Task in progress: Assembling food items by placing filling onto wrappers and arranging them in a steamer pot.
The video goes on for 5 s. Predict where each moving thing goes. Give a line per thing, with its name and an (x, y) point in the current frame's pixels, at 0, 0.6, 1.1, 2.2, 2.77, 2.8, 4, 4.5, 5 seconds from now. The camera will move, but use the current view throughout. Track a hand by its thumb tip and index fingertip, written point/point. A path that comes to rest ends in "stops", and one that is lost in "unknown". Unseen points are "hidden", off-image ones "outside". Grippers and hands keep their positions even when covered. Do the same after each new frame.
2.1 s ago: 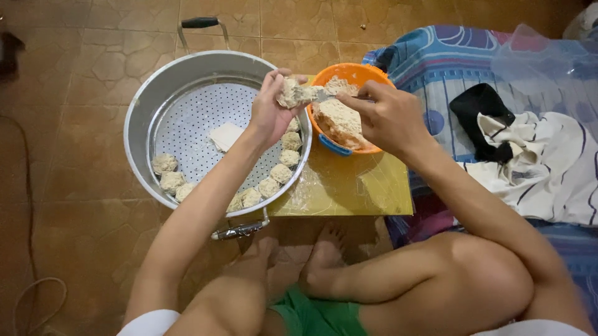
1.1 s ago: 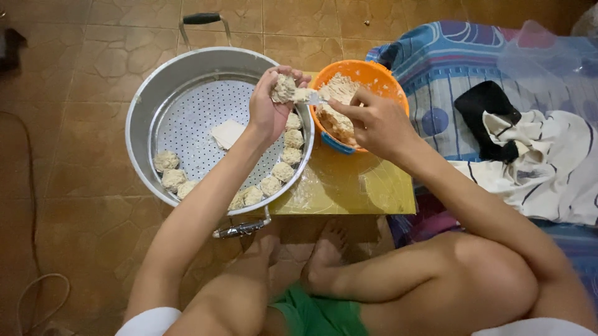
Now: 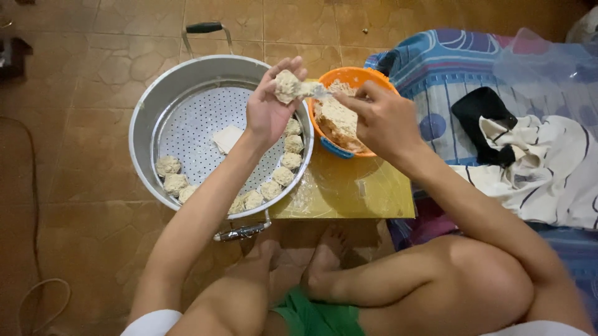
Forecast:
left hand: (279, 81)/(289, 60) (266, 70)/(282, 74) (262, 72)/(278, 76) (262, 72)/(279, 77) (269, 69)/(284, 69) (270, 69)/(283, 72) (279, 83)/(282, 69) (273, 77)/(286, 71) (274, 76)/(289, 70)
right hand: (367, 104)/(335, 97) (350, 113)/(327, 105) (350, 112)/(326, 102) (347, 113)/(330, 106) (363, 109)/(334, 99) (362, 109)/(333, 101) (364, 110)/(333, 99) (350, 113)/(325, 100) (353, 113)/(327, 105)

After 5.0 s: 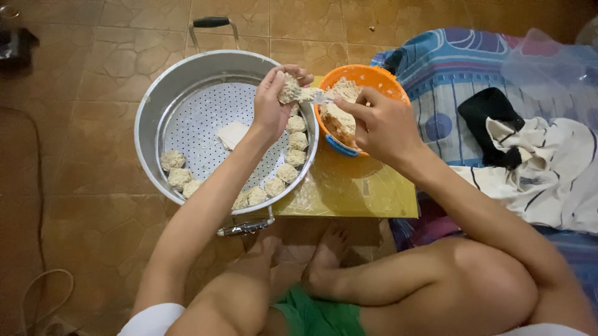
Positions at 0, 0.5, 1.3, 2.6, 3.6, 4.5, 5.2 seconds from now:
metal fork: (328, 99) (330, 96) (338, 91) (336, 99) (343, 91) (396, 125) (388, 125)
dumpling with pale filling: (289, 89) (286, 87) (287, 86) (281, 81) (290, 91) (288, 99) (292, 104)
left hand: (281, 73)/(296, 67) (278, 71)/(293, 67) (283, 72)/(295, 66) (271, 70)/(285, 62) (277, 73)/(294, 70) (290, 80)/(291, 82) (296, 83)/(297, 84)
right hand: (359, 112)/(333, 103) (363, 114)/(336, 102) (366, 105)/(345, 96) (362, 110)/(343, 102) (367, 104)/(348, 93) (408, 121)/(403, 122) (393, 120)/(390, 122)

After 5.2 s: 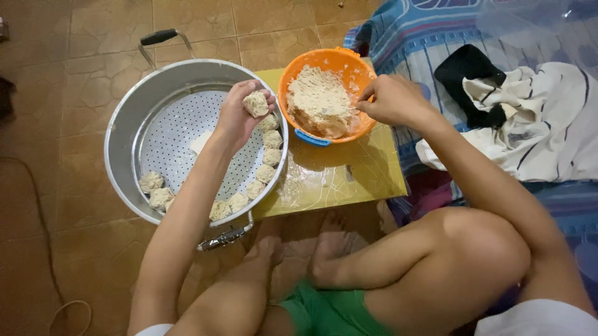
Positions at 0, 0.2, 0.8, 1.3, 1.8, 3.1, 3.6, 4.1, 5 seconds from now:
metal fork: (355, 107) (351, 107) (339, 95) (294, 86) (293, 91) (284, 90) (289, 109) (301, 110) (291, 102)
dumpling with pale filling: (256, 104) (264, 110) (263, 107) (260, 94) (258, 99) (244, 106) (248, 120) (247, 122) (239, 111)
left hand: (253, 82)/(257, 82) (265, 90)/(267, 88) (251, 79)/(267, 82) (240, 74)/(257, 64) (251, 82)/(256, 73) (218, 67)/(253, 96) (221, 73)/(265, 118) (222, 74)/(266, 125) (209, 72)/(260, 107)
right hand: (358, 102)/(358, 104) (354, 104)/(355, 104) (348, 96)/(344, 94) (320, 91)/(300, 86) (321, 99)/(296, 91) (327, 94)/(291, 92) (329, 112)/(296, 108) (343, 117)/(310, 110) (326, 107)/(299, 102)

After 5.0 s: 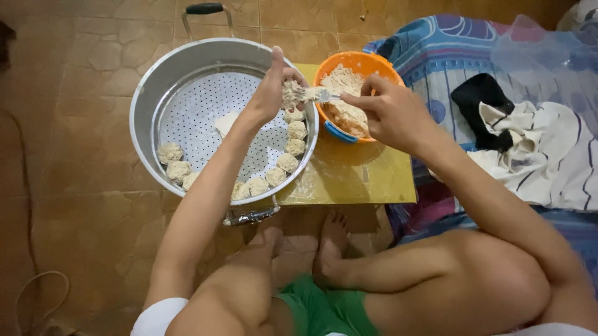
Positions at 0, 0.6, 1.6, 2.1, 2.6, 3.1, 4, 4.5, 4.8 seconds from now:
metal fork: (334, 96) (312, 70) (312, 79) (319, 76) (309, 79) (313, 79) stops
dumpling with pale filling: (292, 94) (271, 67) (271, 56) (271, 67) (273, 72) (277, 74) (279, 73) (281, 76) (283, 77)
left hand: (277, 49)/(308, 95) (241, 40)/(284, 54) (238, 35)/(275, 36) (252, 40)/(279, 50) (249, 44)/(280, 56) (253, 45)/(285, 62) (255, 43)/(289, 58) (258, 43)/(296, 62) (258, 44)/(303, 60)
right hand: (367, 106)/(342, 97) (350, 82)/(320, 74) (341, 97)/(319, 81) (352, 92)/(325, 74) (336, 101)/(313, 81) (328, 104)/(319, 80) (347, 102)/(319, 77) (347, 106)/(321, 79) (330, 105)/(321, 81)

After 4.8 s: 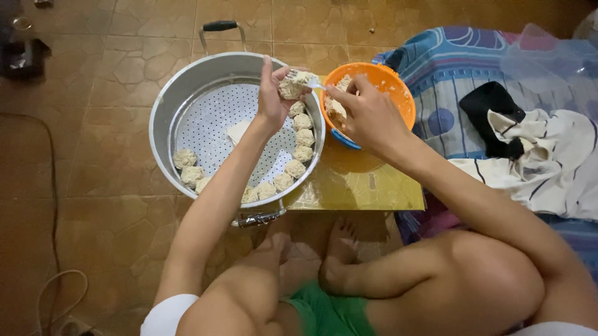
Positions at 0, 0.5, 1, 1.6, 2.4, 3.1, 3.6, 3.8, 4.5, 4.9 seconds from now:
metal fork: (321, 87) (322, 80) (323, 97) (321, 93) (332, 96) (333, 97) stops
dumpling with pale filling: (291, 87) (288, 81) (285, 77) (278, 78) (274, 94) (283, 100) (286, 97) stops
left hand: (267, 56)/(309, 70) (263, 55)/(293, 65) (262, 54)/(292, 60) (267, 54)/(287, 61) (281, 97)/(275, 89) (279, 112)/(284, 91) (282, 105)/(283, 85) (276, 107)/(283, 83) (278, 114)/(280, 105) (286, 125)/(291, 120)
right hand: (334, 112)/(326, 90) (350, 99)/(327, 81) (352, 111)/(327, 96) (349, 106)/(326, 92) (367, 110)/(337, 95) (368, 108)/(340, 96) (365, 113)/(335, 98) (367, 114)/(338, 99) (370, 113)/(340, 98) (367, 117)/(334, 99)

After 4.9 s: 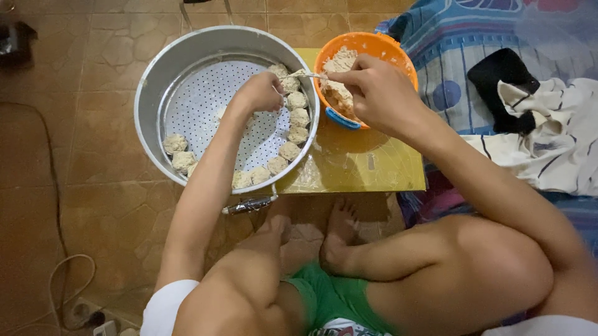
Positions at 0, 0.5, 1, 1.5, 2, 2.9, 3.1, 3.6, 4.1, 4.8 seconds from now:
metal fork: (320, 76) (319, 76) (319, 76) (320, 75) (320, 73) (325, 57) (327, 57) (343, 49) (399, 80) (399, 91)
white square wrapper: (222, 115) (222, 115) (222, 115) (222, 115) (222, 115) (244, 116) (251, 111) (258, 68) (318, 23) (324, 64)
left hand: (277, 104)/(282, 98) (282, 93)/(288, 97) (289, 96)/(283, 96) (286, 105)/(279, 85) (289, 100)/(280, 85) (248, 127)/(231, 120) (243, 128)/(234, 120) (226, 67)/(230, 81) (276, 21)/(289, 21) (303, 67)/(305, 54)
right hand: (360, 91)/(324, 73) (362, 89)/(326, 71) (358, 86)/(326, 70) (361, 85)/(326, 71) (359, 84)/(327, 69) (358, 69)/(335, 57) (362, 70)/(335, 56) (375, 65)/(349, 47) (420, 79)/(424, 92) (414, 89)/(418, 103)

